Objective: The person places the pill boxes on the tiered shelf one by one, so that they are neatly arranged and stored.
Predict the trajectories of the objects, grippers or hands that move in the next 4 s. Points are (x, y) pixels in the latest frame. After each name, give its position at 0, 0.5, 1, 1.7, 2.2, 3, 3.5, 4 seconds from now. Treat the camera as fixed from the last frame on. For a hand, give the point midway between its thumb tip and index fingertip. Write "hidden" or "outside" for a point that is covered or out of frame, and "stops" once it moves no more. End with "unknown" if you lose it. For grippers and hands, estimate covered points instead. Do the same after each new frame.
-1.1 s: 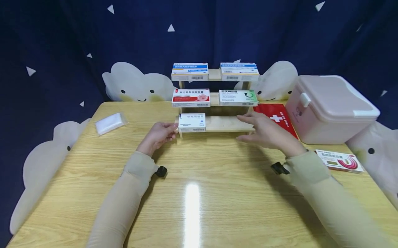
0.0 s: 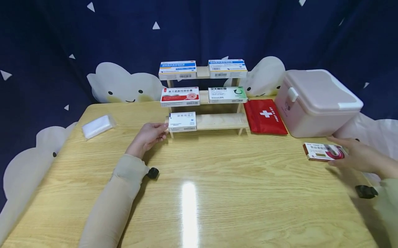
white pill box with red-pink arcs: (325, 152) (324, 152) (320, 158) (285, 161) (257, 151) (230, 120) stops
right hand: (329, 150) (334, 155) (330, 164) (297, 165) (268, 154) (242, 123) (239, 120) (237, 121)

